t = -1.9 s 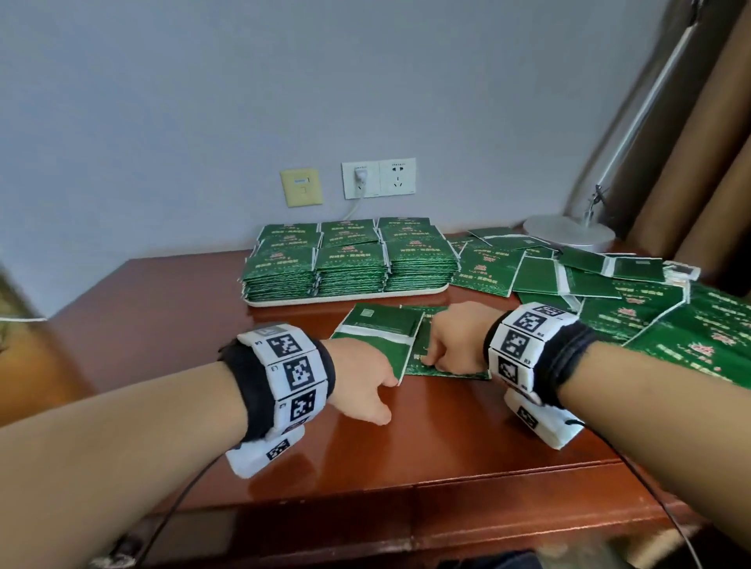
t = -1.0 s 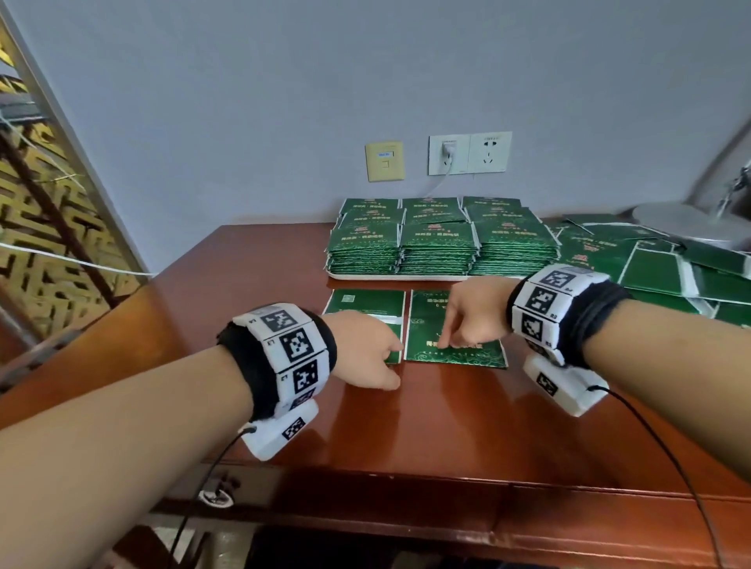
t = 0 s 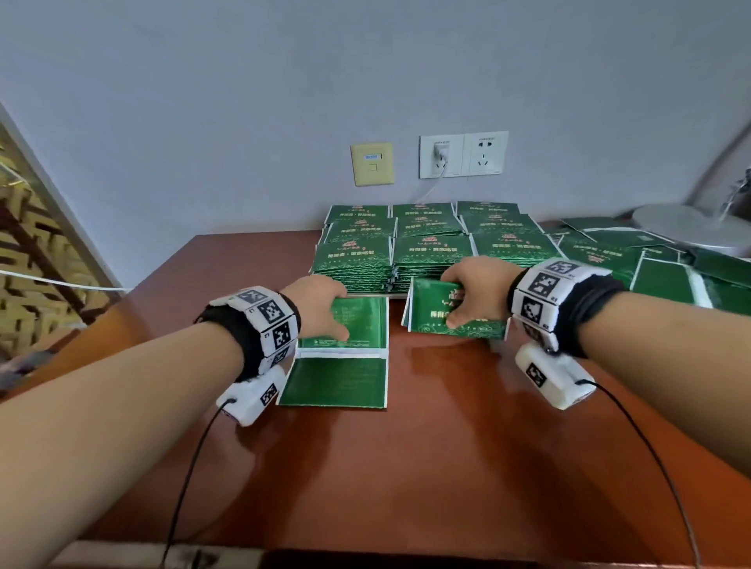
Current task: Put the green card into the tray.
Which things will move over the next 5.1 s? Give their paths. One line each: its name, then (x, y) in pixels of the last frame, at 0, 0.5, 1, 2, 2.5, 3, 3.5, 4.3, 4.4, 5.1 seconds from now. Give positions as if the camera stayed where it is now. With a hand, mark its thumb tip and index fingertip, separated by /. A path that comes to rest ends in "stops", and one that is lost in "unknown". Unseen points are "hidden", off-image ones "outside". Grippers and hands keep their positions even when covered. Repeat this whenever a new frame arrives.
green card packet: (341, 352) (340, 378) (336, 388) (355, 188) (363, 209) stops
green card packet: (454, 310) (451, 353) (444, 343) (433, 182) (424, 206) stops
green card packet: (603, 260) (603, 260) (603, 260) (603, 260) (603, 260) (603, 260) (603, 260) (613, 267) (616, 270) (615, 306)
green card packet: (684, 322) (684, 322) (684, 322) (684, 322) (684, 322) (684, 322) (684, 322) (681, 285) (684, 283) (667, 328)
left hand: (353, 335)/(344, 296) (352, 416)/(361, 336) (352, 433)/(350, 362) (363, 214)/(363, 168) (365, 223)/(375, 197) (366, 205)/(378, 182) (513, 213)/(529, 187) (605, 319)/(617, 292) (608, 327)/(622, 297) (618, 376)/(635, 336)
right hand: (446, 327)/(444, 307) (431, 381)/(449, 328) (430, 393)/(431, 314) (432, 212)/(426, 171) (420, 209)/(408, 183) (435, 206)/(413, 194) (574, 225)/(542, 206) (673, 328)/(662, 319) (672, 325)/(654, 323) (674, 356)/(658, 348)

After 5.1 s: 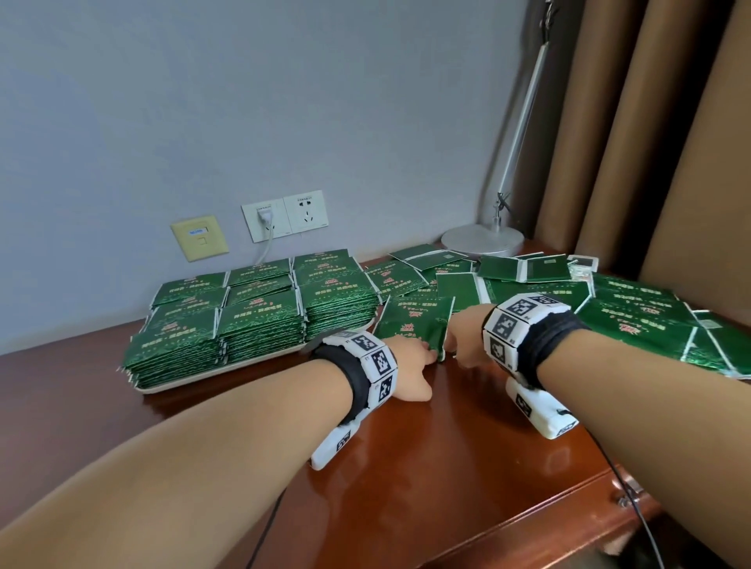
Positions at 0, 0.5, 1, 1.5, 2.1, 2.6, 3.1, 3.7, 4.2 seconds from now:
green card packet: (413, 323) (393, 360) (294, 420) (195, 468) (209, 458) (185, 444) (200, 452) (208, 341) (243, 250)
green card packet: (460, 328) (447, 352) (367, 383) (311, 411) (315, 399) (303, 409) (297, 406) (298, 337) (321, 237)
left hand: (426, 382)/(437, 343) (412, 431)/(431, 385) (316, 489)/(344, 444) (228, 488)/(240, 419) (241, 480)/(214, 392) (212, 421)/(204, 370) (225, 472)/(194, 421) (215, 369)/(215, 308) (245, 267)/(242, 238)
right hand: (460, 352)/(456, 347) (452, 387)/(450, 379) (362, 438)/(351, 425) (300, 429)/(278, 383) (323, 402)/(348, 373) (288, 428)/(310, 386) (288, 439)/(298, 371) (297, 378)/(294, 314) (324, 263)/(317, 228)

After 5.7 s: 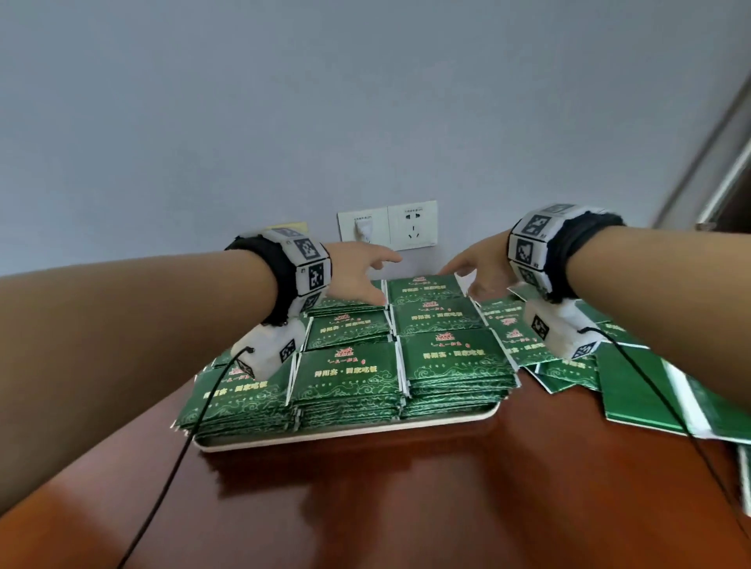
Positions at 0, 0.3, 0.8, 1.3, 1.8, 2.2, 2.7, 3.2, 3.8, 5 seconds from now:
green card packet: (678, 397) (678, 397) (678, 397) (700, 422) (618, 493) outside outside outside outside outside
green card packet: outside outside outside outside outside outside outside outside (397, 566) outside
left hand: (388, 300)/(399, 255) (497, 347)/(510, 295) (691, 505)/(674, 428) (694, 530)/(663, 456) outside outside outside outside/(264, 487) outside/(265, 456) outside/(263, 549)
right hand: (474, 290)/(442, 272) (559, 354)/(513, 312) outside/(722, 417) outside outside/(634, 548) outside outside outside/(357, 469) outside/(359, 470) (383, 555)/(406, 481)

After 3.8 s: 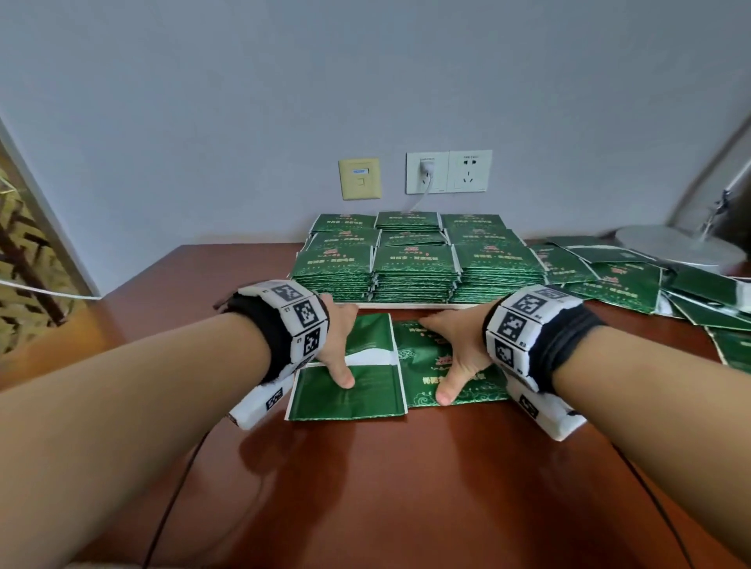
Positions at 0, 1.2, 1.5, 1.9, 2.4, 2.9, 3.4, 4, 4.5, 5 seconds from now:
green card packet: (350, 368) (349, 392) (352, 390) (357, 394) (366, 277) (358, 203) (350, 221) stops
green card packet: (449, 361) (471, 370) (465, 367) (449, 355) (465, 272) (475, 200) (469, 218) (474, 220) stops
left hand: (355, 386)/(351, 307) (367, 431)/(358, 345) (364, 433)/(349, 361) (364, 441)/(357, 367) (369, 312)/(377, 249) (360, 225)/(367, 186) (354, 231)/(365, 208) (367, 220)/(374, 202) (482, 222)/(492, 206) (642, 365)/(653, 338)
right hand: (435, 402)/(420, 320) (441, 352)/(456, 324) (429, 381)/(469, 355) (430, 379)/(454, 320) (463, 315)/(468, 254) (474, 228)/(471, 193) (465, 235)/(452, 209) (469, 231)/(447, 206) (578, 258)/(549, 218) outside/(733, 309)

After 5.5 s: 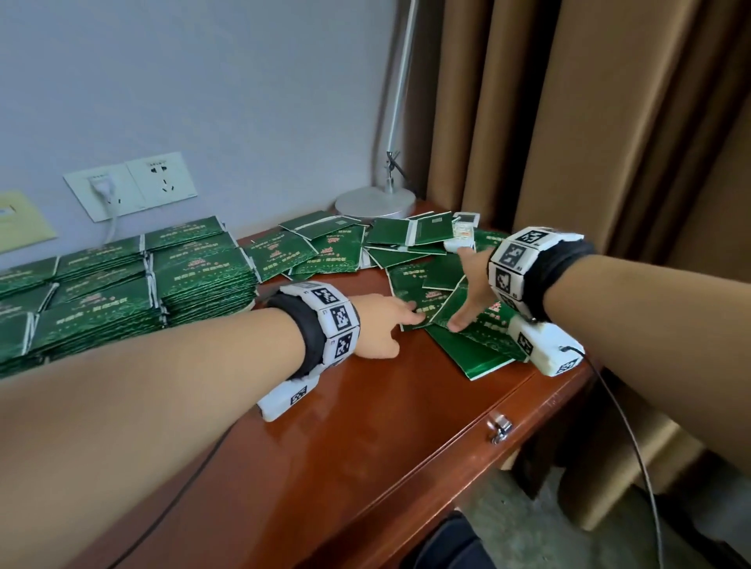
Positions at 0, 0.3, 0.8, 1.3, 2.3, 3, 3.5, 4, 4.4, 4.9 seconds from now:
green card packet: (420, 291) (398, 307) (294, 357) (211, 407) (165, 456) outside (22, 481) outside outside outside
green card packet: (479, 314) (458, 311) (343, 326) (199, 390) (152, 402) (150, 416) (125, 421) (82, 391) (36, 264) (62, 276)
left hand: (395, 335)/(427, 305) (369, 348)/(403, 324) (248, 397)/(281, 392) (68, 487)/(85, 493) (160, 490)/(92, 404) outside outside/(5, 436) outside outside outside
right hand: (446, 325)/(466, 257) (440, 342)/(449, 275) (340, 318)/(329, 304) (208, 374)/(202, 361) (134, 452)/(136, 368) (142, 463)/(183, 382) (150, 466)/(144, 379) (145, 419)/(91, 358) (90, 310)/(63, 250) (86, 286)/(86, 257)

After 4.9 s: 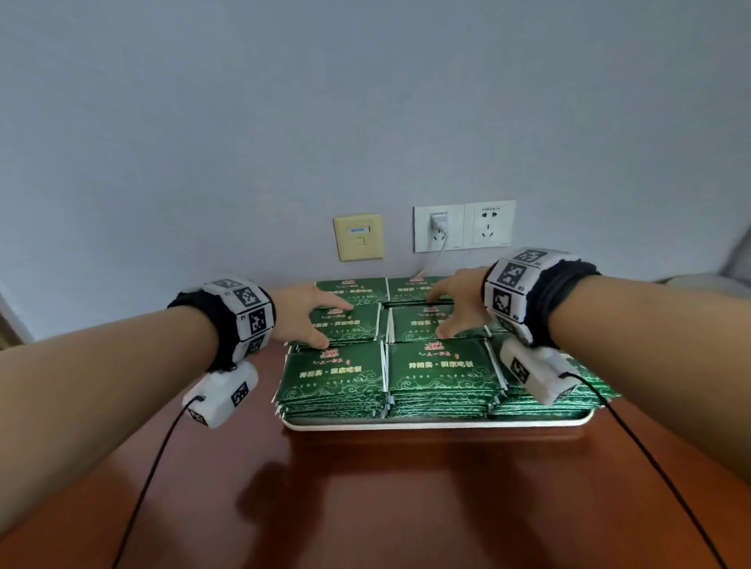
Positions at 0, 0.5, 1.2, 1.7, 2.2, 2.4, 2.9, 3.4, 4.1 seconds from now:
green card packet: (429, 321) (425, 325) (443, 330) stops
left hand: (330, 344)/(353, 306) (338, 338)/(365, 318) (465, 352)/(489, 323) outside outside outside outside outside/(579, 556) outside/(354, 475)
right hand: (433, 332)/(427, 295) (421, 335)/(420, 305) (582, 345)/(540, 308) outside outside outside outside outside outside/(498, 552)

